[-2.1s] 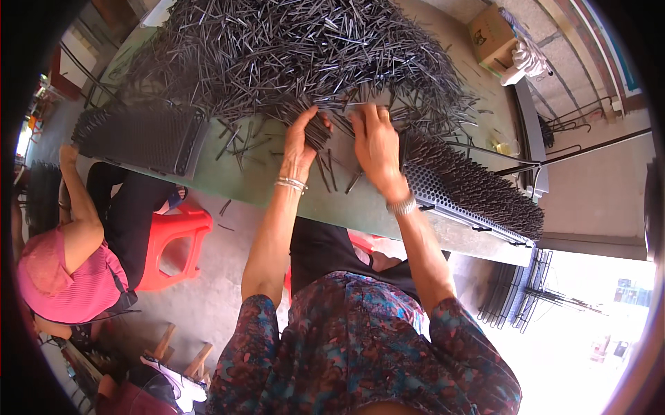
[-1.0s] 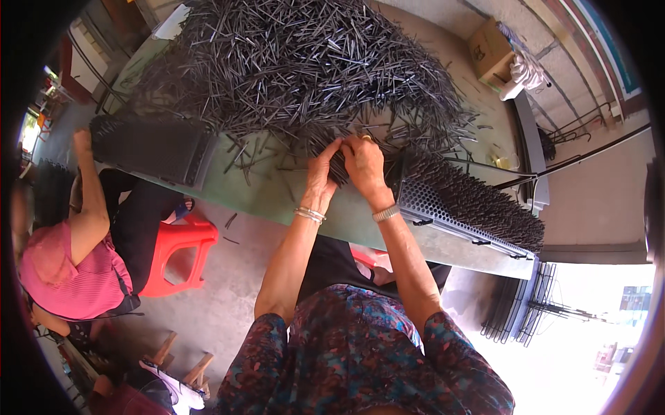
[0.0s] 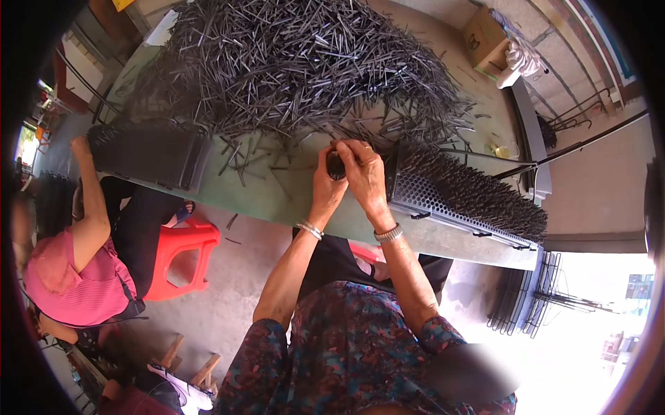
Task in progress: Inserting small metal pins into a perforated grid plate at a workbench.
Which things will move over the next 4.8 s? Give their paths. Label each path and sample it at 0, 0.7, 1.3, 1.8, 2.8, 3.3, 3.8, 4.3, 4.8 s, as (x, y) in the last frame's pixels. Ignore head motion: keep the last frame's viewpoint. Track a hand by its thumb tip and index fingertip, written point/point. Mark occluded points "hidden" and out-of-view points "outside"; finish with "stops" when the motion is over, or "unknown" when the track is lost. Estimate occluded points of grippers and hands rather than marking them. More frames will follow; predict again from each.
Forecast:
bundle of dark metal pins: (336, 164) (335, 158) (373, 207) (377, 217) (375, 220) (370, 225) (376, 226) (378, 226) (384, 226)
left hand: (355, 167)/(340, 147) (333, 142)/(338, 142) (388, 208)/(390, 204) (392, 217)/(392, 214) (391, 219)/(390, 216) (386, 220)/(386, 219) (387, 220)/(390, 220) (389, 219)/(392, 219) (402, 219)/(400, 216)
right hand: (340, 146)/(338, 141) (369, 160)/(371, 150) (393, 193)/(395, 189) (399, 203)/(399, 194) (405, 207)/(403, 201) (425, 198)/(423, 195) (432, 159)/(434, 156) (420, 166)/(420, 157) (406, 206)/(403, 195)

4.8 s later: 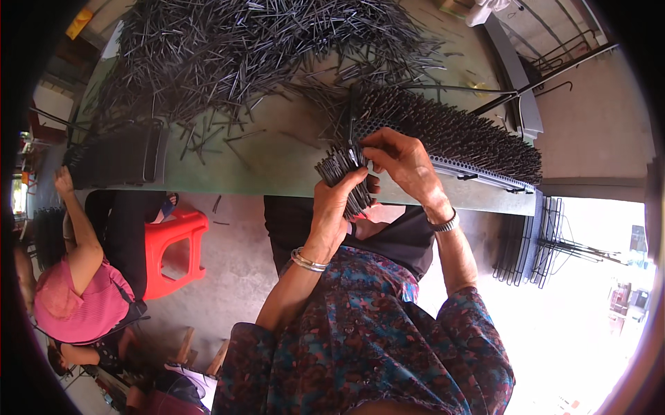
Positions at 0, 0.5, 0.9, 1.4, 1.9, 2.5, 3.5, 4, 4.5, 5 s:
bundle of dark metal pins: (347, 178) (346, 178) (346, 175) (345, 179) (355, 177) (359, 180) (347, 171) (356, 175) (360, 177) (361, 181)
left hand: (364, 168)/(365, 166) (361, 164)/(364, 163) (356, 163)/(360, 163) (358, 166)/(362, 168) (370, 164)/(371, 168) (374, 165)/(374, 168) (363, 158)/(364, 159) (371, 162)/(372, 164) (375, 166)/(375, 165) (378, 168)/(377, 167)
right hand: (366, 154)/(363, 143) (382, 148)/(377, 145) (411, 104)/(409, 99) (404, 102)/(402, 96) (390, 113)/(388, 100) (383, 115)/(386, 105) (422, 116)/(420, 112) (406, 110)/(406, 105) (397, 110)/(399, 102) (399, 118)/(408, 107)

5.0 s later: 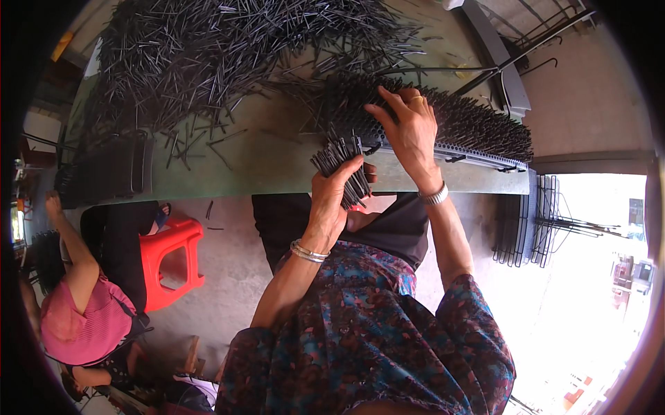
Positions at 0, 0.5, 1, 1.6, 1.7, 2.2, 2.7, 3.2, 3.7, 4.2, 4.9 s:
bundle of dark metal pins: (344, 171) (345, 171) (340, 171) (345, 172) (344, 172) (345, 171) (342, 173) (343, 174) (342, 177) (328, 175) (321, 175)
left hand: (359, 157)/(360, 156) (364, 158)/(364, 155) (355, 156)/(357, 154) (360, 160)/(362, 160) (360, 161)/(361, 161) (361, 160)/(363, 160) (361, 161)/(362, 160) (360, 162)/(361, 159) (360, 166)/(360, 165) (341, 161)/(344, 159) (336, 163)/(336, 165)
right hand: (377, 104)/(385, 92) (369, 144)/(366, 140) (412, 105)/(412, 102) (403, 94)/(402, 90) (399, 96)/(399, 91) (391, 97)/(392, 89) (371, 137)/(371, 124) (368, 141)/(364, 139) (371, 135)/(366, 136) (377, 94)/(373, 88) (343, 101)/(340, 94)

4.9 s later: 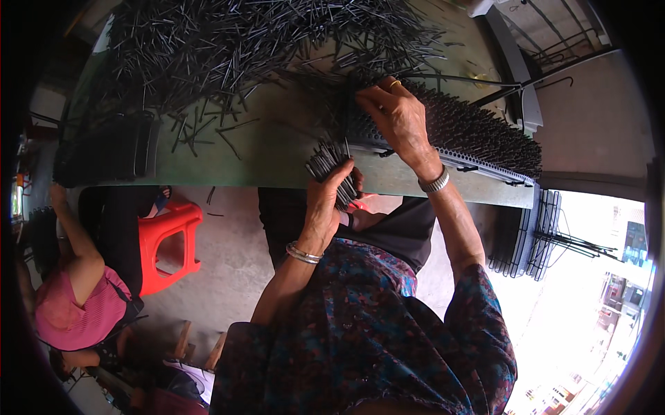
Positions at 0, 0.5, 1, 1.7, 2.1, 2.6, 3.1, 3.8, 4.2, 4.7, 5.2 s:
bundle of dark metal pins: (335, 173) (335, 174) (350, 177) (338, 173) (338, 176) (337, 176) (347, 179) (308, 159) (303, 141) (309, 153) (349, 176)
left hand: (352, 162)/(351, 164) (353, 162)/(354, 164) (370, 168)/(371, 164) (355, 163)/(353, 167) (355, 167)/(354, 171) (356, 166)/(355, 173) (369, 173)/(367, 178) (327, 149)/(321, 147) (316, 135)/(305, 130) (319, 135)/(325, 136) (369, 168)/(368, 169)
right hand: (366, 100)/(362, 93) (365, 121)/(366, 106) (370, 151)/(367, 144) (406, 103)/(406, 98) (390, 102)/(391, 97) (386, 102)/(390, 98) (374, 134)/(374, 129) (425, 109)/(421, 105) (417, 104)/(417, 97) (401, 106)/(401, 97) (379, 143)/(382, 126)

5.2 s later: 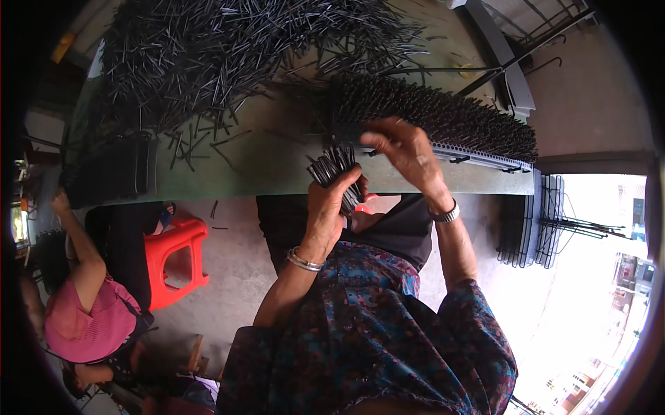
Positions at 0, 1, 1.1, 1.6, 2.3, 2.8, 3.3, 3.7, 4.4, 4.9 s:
bundle of dark metal pins: (339, 177) (341, 176) (340, 177) (348, 182) (353, 181) stops
left hand: (357, 167)/(357, 169) (358, 165)/(361, 165) (356, 165)/(360, 165) (361, 170)/(369, 169) (370, 173)/(374, 173) (370, 170)/(371, 173) (377, 172)/(381, 172) (379, 175)/(381, 173) (374, 172)/(376, 172) (377, 168)/(380, 168)
right hand: (364, 143)/(366, 126) (396, 131)/(391, 131) (411, 114)/(408, 112) (408, 102)/(407, 97) (396, 112)/(397, 104) (393, 112)/(397, 99) (382, 156)/(379, 155) (387, 153)/(383, 156) (389, 156)/(384, 157) (401, 155)/(397, 155)

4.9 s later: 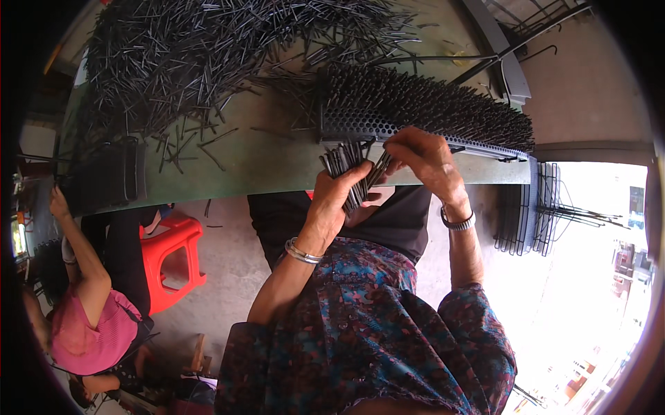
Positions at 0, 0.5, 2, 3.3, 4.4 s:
left hand: (368, 162)/(371, 162) (355, 166)/(365, 167) (357, 178)/(365, 174) (362, 179)/(367, 179) (366, 174)/(370, 175)
right hand: (393, 147)/(389, 148) (421, 94)/(420, 90) (408, 95)/(407, 92) (401, 93)/(403, 91) (378, 165)/(374, 160)

